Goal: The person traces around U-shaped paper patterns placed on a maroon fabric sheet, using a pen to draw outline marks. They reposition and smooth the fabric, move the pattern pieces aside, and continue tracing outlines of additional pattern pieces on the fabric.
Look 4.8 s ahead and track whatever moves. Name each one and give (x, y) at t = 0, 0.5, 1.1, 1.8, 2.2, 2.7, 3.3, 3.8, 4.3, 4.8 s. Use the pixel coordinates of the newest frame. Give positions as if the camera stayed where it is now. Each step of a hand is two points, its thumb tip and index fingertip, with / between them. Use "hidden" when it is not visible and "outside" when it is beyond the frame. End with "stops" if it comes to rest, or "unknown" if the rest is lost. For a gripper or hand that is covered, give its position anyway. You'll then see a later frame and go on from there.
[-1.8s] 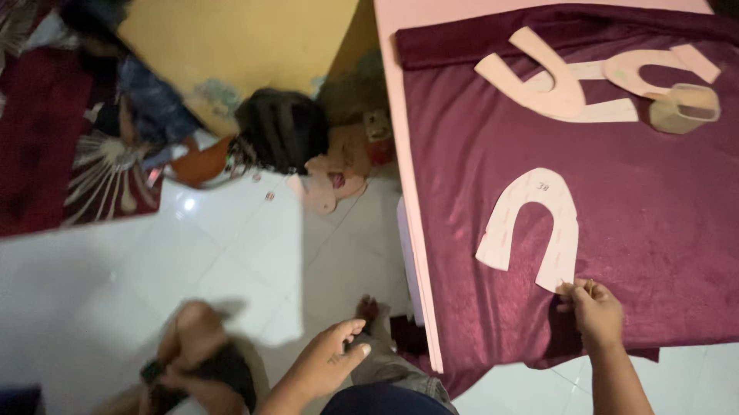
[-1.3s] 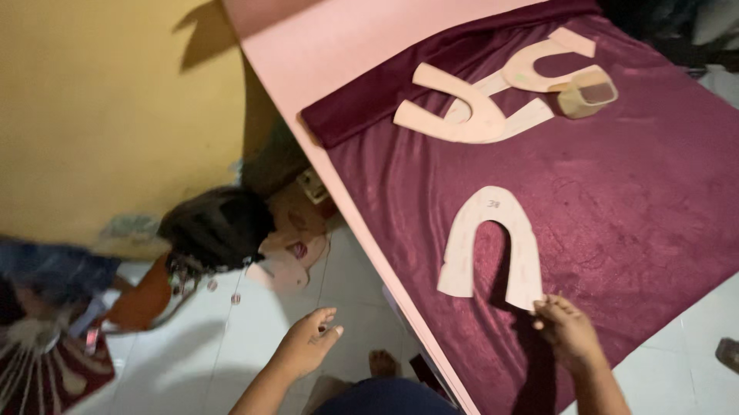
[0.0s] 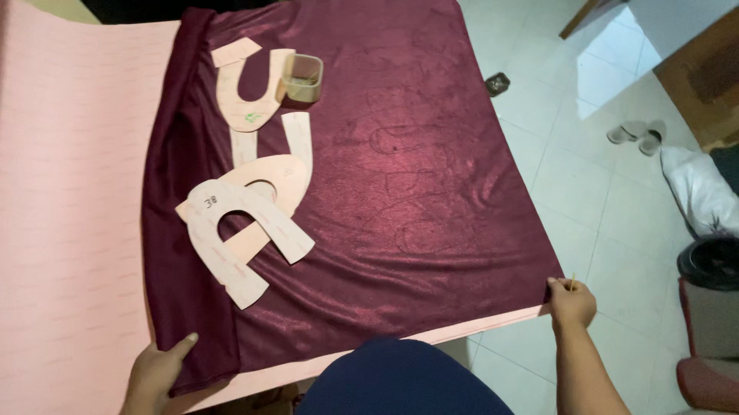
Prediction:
maroon fabric sheet: (352, 184) (350, 173) (349, 161) (354, 156) (352, 168) (356, 174) (352, 147) stops
pale U-shaped pattern marked 38: (217, 204) (217, 204) (217, 204) (217, 204) (217, 204) (217, 204) (217, 204) (217, 204) (199, 209) (194, 215)
pale U-shaped pattern marked 37 in black: (298, 144) (298, 144) (298, 144) (298, 144) (298, 144) (298, 144) (298, 144) (298, 144) (298, 144) (253, 167)
plain peach U-shaped pattern: (286, 179) (286, 179) (286, 179) (286, 179) (286, 179) (286, 179) (286, 179) (286, 179) (278, 203) (270, 199)
thin gold pen: (573, 282) (548, 269) (517, 252) hidden hidden hidden hidden hidden hidden (273, 161)
left hand: (198, 330)/(191, 333) (97, 323)/(119, 304) (250, 292)/(219, 328) (244, 319)/(239, 307) (210, 364)/(206, 344) (226, 364)/(212, 365) (221, 340)/(180, 352) (250, 303)/(189, 283) (249, 252)/(200, 232) (210, 218)/(193, 215)
right hand: (549, 275)/(556, 283) (482, 283)/(461, 308) (495, 242)/(495, 246) (468, 287)/(466, 304) (465, 327)/(472, 342) (469, 336)/(466, 333) (475, 315)/(487, 330) (352, 208)/(353, 191) (280, 187)/(282, 189) (261, 172)/(265, 176)

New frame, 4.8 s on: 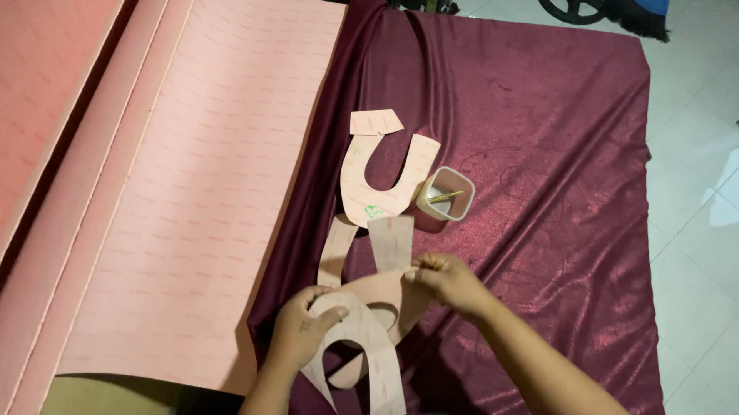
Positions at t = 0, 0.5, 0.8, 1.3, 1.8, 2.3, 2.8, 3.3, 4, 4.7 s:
maroon fabric sheet: (485, 231) (485, 231) (485, 231) (477, 225) (478, 216) (472, 228) (460, 243) (470, 240) (473, 222) (480, 215)
pale U-shaped pattern marked 38: (343, 325) (284, 233) (287, 226) (308, 223) (318, 240) (279, 288) (252, 351) (256, 357) (262, 350) (263, 353)
pale U-shaped pattern marked 37 in black: (393, 248) (347, 204) (375, 378) stops
plain peach U-shaped pattern: (398, 290) (326, 166) (308, 318) stops
thin gold pen: (423, 265) hidden hidden hidden (622, 265) (624, 335) (620, 376) (635, 393) (636, 397) hidden
left hand: (346, 310)/(326, 288) (285, 193)/(231, 164) (246, 238)/(216, 250) (322, 199)/(281, 181) (327, 201)/(307, 206) (285, 241)/(266, 248) (248, 300)/(233, 306) (252, 304)/(239, 310) (253, 302)/(246, 299) (253, 302)/(243, 303)
right hand: (407, 273)/(408, 277) (410, 189)/(419, 162) (578, 245)/(590, 240) (617, 271)/(640, 286) (607, 259)/(618, 271) (614, 328)/(621, 339) (609, 373)/(616, 380) (622, 386)/(628, 396) (625, 392)/(627, 404) (681, 414)/outside

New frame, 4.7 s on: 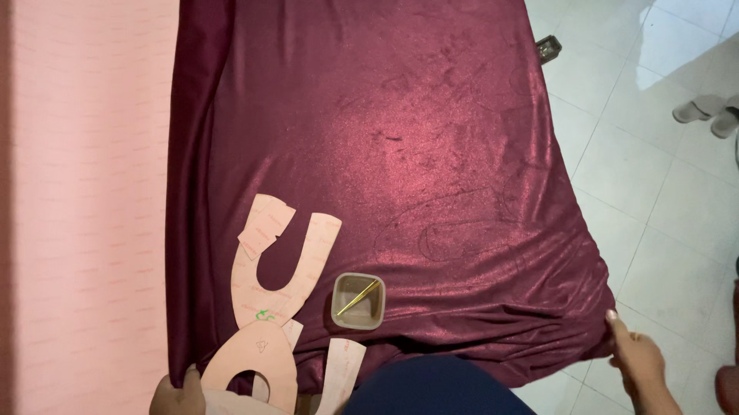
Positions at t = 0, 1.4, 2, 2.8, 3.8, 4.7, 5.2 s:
maroon fabric sheet: (375, 202) (365, 187) (365, 187) (365, 187) (384, 195) (385, 188) (379, 178)
pale U-shaped pattern marked 38: (222, 405) (204, 393) (216, 368) (105, 302) (124, 237) stops
pale U-shaped pattern marked 37 in black: (341, 375) (341, 375) (341, 375) (221, 382) (200, 275) stops
plain peach U-shaped pattern: (257, 350) (294, 327) (281, 288) (201, 235) (203, 166) stops
small translucent plastic container: (358, 301) (330, 231) (330, 217) stops
thin gold pen: hidden hidden (358, 306) hidden (617, 338) (572, 280) (621, 308)
left hand: (194, 361)/(189, 364) (281, 303)/(258, 300) (197, 375)/(149, 401) (174, 364)/(179, 357) (275, 369)/(283, 380) (296, 363)/(306, 372) (208, 370)/(172, 391)
right hand: (608, 310)/(611, 341) (360, 232)/(366, 234) (356, 336)/(353, 324) (297, 245)/(295, 221) (592, 322)/(590, 340) (550, 279)/(578, 279) (599, 290)/(611, 305)

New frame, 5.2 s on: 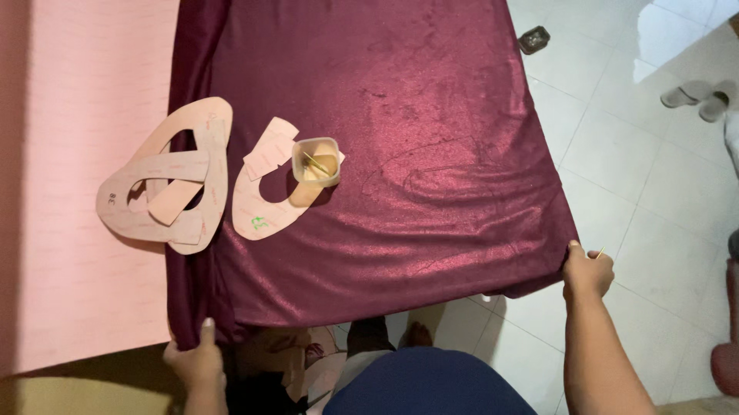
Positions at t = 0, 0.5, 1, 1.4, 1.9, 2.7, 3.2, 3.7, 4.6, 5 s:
maroon fabric sheet: (364, 133) (357, 131) (354, 135) (347, 129) (347, 129) (347, 129) (347, 129) (347, 129) (338, 140) (335, 139)
thin gold pen: (596, 254) (586, 276) (575, 290) (553, 249) (526, 196) (583, 88) (527, 49) outside outside outside
left hand: (204, 311)/(170, 332) (184, 328)/(148, 340) (371, 279)/(340, 254) (379, 257)/(335, 243) (371, 252)/(332, 245) (480, 212)/(446, 209) (475, 222)/(443, 223) (483, 184)/(454, 207) (463, 162)/(454, 195) (464, 159)/(446, 184)
right hand: (575, 238)/(587, 252) (575, 271)/(574, 262) (565, 290)/(568, 288) (548, 218)/(543, 207) (523, 211)/(517, 190) (587, 86)/(572, 91) (528, 51)/(516, 56) outside outside outside

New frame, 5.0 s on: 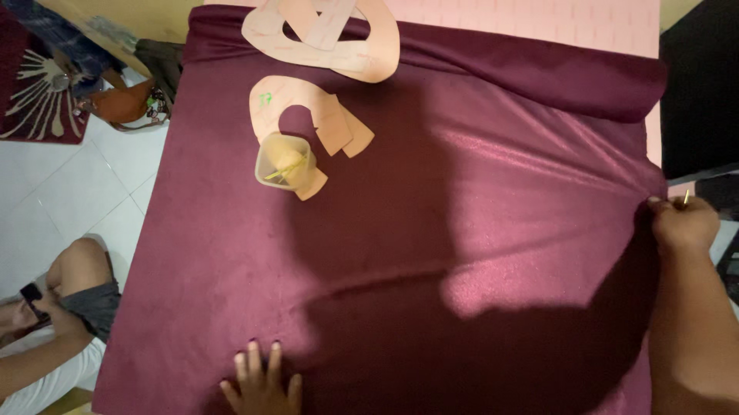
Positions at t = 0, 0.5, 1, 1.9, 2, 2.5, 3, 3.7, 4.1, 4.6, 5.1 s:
maroon fabric sheet: (398, 225) (409, 232) (405, 229) (396, 223) (396, 223) (396, 223) (396, 223) (381, 233) (343, 246) (310, 281) (316, 305)
pale U-shaped pattern marked 37 in black: (271, 35) (271, 35) (271, 35) (271, 35) (271, 35) (264, 26) (334, 81) (336, 348) (326, 355) (348, 374) (431, 388)
plain peach U-shaped pattern: (381, 46) (381, 46) (381, 46) (321, 30) (327, 23) (246, 307) stops
thin gold pen: (686, 201) hidden hidden (421, 57) (411, 62) (347, 90) hidden hidden (380, 336) (445, 327) (590, 412)
left hand: (307, 369)/(281, 332) (384, 303)/(374, 264) (386, 302)/(373, 263) (387, 303)/(376, 263) (386, 303)/(376, 263) (387, 305)/(377, 264) (385, 302)/(374, 260) (300, 276)/(295, 242) (274, 355)/(278, 318) outside outside/(303, 403)
right hand: (646, 192)/(664, 194) (410, 288)/(401, 271) (363, 252)/(347, 234) (394, 62)/(395, 61) (414, 57)/(414, 59) (358, 92)/(353, 81) (419, 118)/(417, 107) (401, 343)/(419, 326) (368, 343)/(386, 324) (415, 327)/(467, 338) (558, 369)/(560, 371)

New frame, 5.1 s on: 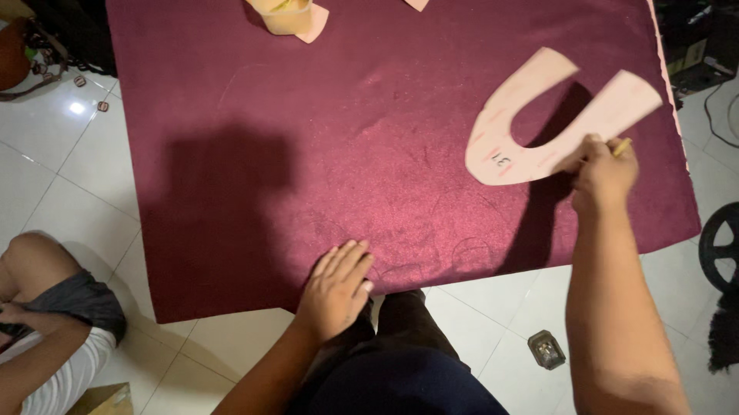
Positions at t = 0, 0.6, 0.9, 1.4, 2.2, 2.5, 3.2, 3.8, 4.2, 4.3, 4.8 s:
pale U-shaped pattern marked 37 in black: (505, 156) (396, 224) (394, 226) (389, 226) (389, 228) (389, 229) (389, 230) (391, 226) (390, 229) (390, 229) (385, 232)
thin gold pen: (620, 148) (451, 152) (452, 152) (452, 151) (452, 152) (450, 154) (448, 197) (449, 190) (462, 188) (459, 192) (441, 199)
left hand: (371, 281)/(370, 253) (331, 214)/(331, 188) (335, 213)/(332, 186) (344, 217)/(331, 186) (345, 221)/(331, 188) (343, 221)/(330, 191) (341, 219)/(331, 191) (346, 219)/(334, 188) (345, 222)/(331, 189) (345, 230)/(330, 190) (342, 240)/(327, 194)
right hand: (587, 128)/(588, 130) (431, 156)/(432, 152) (428, 158)/(432, 156) (425, 157)/(432, 159) (425, 160)/(431, 165) (423, 164)/(429, 169) (434, 210)/(438, 182) (440, 202)/(437, 177) (449, 198)/(444, 179) (450, 200)/(444, 183) (439, 210)/(430, 189)

